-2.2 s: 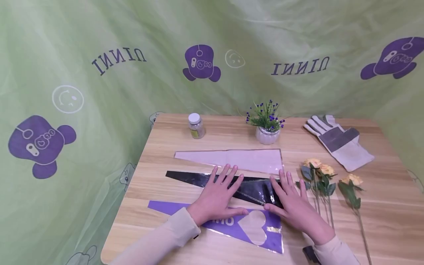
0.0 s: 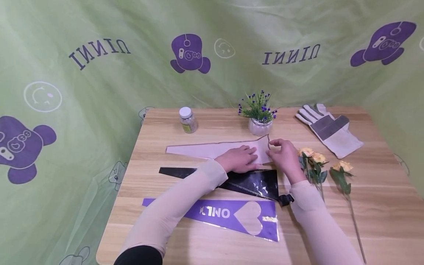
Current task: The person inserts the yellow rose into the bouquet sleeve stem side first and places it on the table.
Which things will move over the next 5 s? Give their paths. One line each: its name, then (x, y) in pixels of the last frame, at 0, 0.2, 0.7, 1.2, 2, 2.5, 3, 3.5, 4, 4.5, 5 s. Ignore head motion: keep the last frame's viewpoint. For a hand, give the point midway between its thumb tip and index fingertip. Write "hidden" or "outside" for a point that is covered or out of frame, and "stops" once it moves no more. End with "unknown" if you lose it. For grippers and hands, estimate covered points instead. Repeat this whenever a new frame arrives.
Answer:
yellow rose: (307, 165) (307, 165) (307, 165) (307, 165) (307, 165) (314, 169) (311, 170) (329, 143) (325, 136) (322, 136) (316, 138)
left hand: (259, 163) (259, 162) (261, 160) (263, 154) (263, 151) (263, 151) (266, 152) stops
right hand: (271, 147) (272, 146) (270, 147) (269, 150) (271, 150) (315, 179) (310, 179) (323, 150) (325, 137) (318, 138) (317, 137)

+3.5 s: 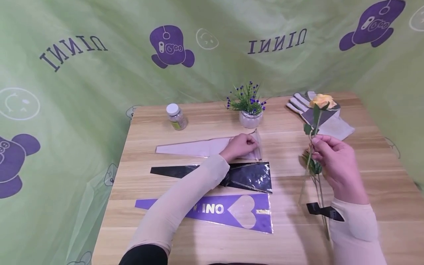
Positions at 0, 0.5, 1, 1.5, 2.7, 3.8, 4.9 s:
yellow rose: (313, 136) (310, 129) (307, 129) (300, 130) (285, 136) (275, 138) (264, 140)
right hand: (313, 141) (314, 128) (308, 129) (307, 128) (290, 137) (288, 137) (273, 141)

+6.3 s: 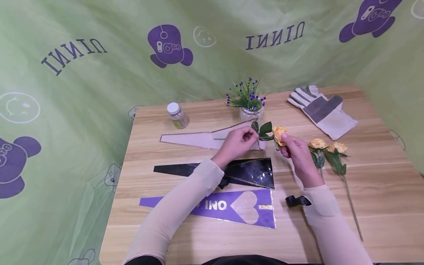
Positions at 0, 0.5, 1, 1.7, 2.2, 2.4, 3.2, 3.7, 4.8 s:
black bouquet sleeve: (230, 172) (230, 172) (230, 172) (230, 172) (230, 172) (230, 172) (230, 172) (230, 172) (211, 168)
yellow rose: (256, 135) (250, 130) (247, 130) (226, 137) (220, 142) stops
left hand: (259, 137) (262, 140) (265, 143) (265, 141) (260, 138) (259, 143) (238, 156) (237, 156) unknown
right hand: (283, 142) (272, 140) (273, 137) (261, 144) (261, 146) (264, 147) (269, 149) (264, 148) (268, 172)

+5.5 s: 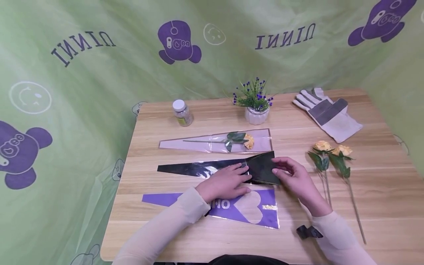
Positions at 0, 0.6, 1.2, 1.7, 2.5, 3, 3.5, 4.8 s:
yellow rose: (325, 166) (325, 166) (325, 166) (325, 166) (325, 166) (323, 168) (317, 157) (300, 158)
left hand: (252, 184) (255, 181) (258, 181) (259, 180) (259, 171) (262, 169) (262, 168) (265, 167)
right hand: (273, 167) (276, 169) (274, 169) (269, 170) (270, 170) (331, 171) (318, 158) (311, 157)

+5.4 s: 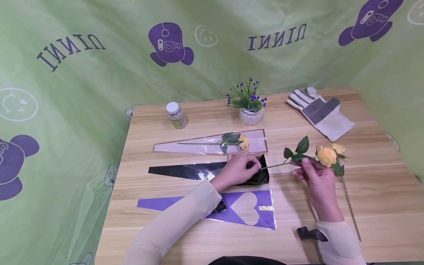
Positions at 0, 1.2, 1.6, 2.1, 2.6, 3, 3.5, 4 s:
yellow rose: (288, 163) (269, 168) (268, 169) (267, 166) (264, 165) (258, 168) stops
left hand: (261, 168) (265, 165) (266, 165) (266, 167) (265, 167) (266, 167) (268, 169) (270, 167)
right hand: (304, 160) (281, 167) (285, 169) (294, 166) (289, 169) (282, 169) (280, 169) (272, 172)

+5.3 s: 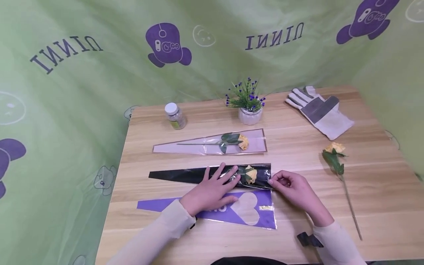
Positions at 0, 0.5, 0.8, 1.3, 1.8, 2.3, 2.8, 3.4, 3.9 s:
purple bouquet sleeve with heart: (214, 213) (214, 213) (214, 213) (208, 203) stops
left hand: (240, 189) (237, 181) (239, 197) (249, 222) (249, 220) (250, 219) (255, 223) (254, 222) (259, 214)
right hand: (272, 183) (269, 173) (275, 195) (267, 196) (266, 197) (273, 200) (271, 198) (271, 200) (263, 203)

